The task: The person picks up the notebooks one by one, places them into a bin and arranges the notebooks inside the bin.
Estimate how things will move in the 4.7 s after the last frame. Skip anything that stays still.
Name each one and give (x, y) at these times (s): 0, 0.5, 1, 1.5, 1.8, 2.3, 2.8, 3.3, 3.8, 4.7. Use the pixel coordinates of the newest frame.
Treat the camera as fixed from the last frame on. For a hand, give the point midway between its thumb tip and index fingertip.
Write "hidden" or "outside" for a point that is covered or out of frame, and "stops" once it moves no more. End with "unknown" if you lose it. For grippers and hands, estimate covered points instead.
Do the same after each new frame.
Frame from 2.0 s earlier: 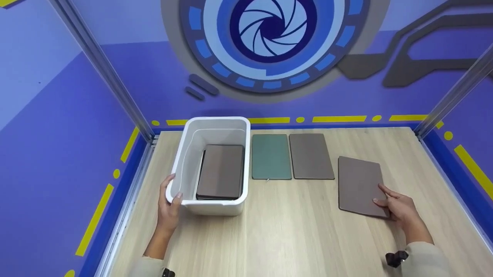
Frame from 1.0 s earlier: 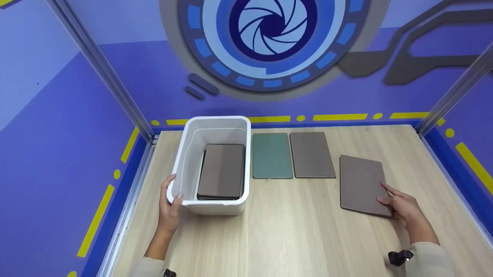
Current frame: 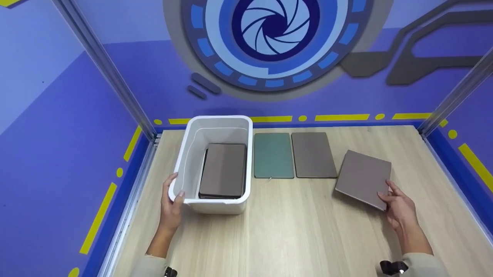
brown notebook: (364, 179) (355, 167) (328, 155) (296, 153) (286, 151) (262, 149) (234, 150) (218, 170) stops
right hand: (382, 188) (375, 177) (351, 163) (319, 159) (310, 158) (285, 154) (256, 152) (228, 159) (233, 157) (326, 159)

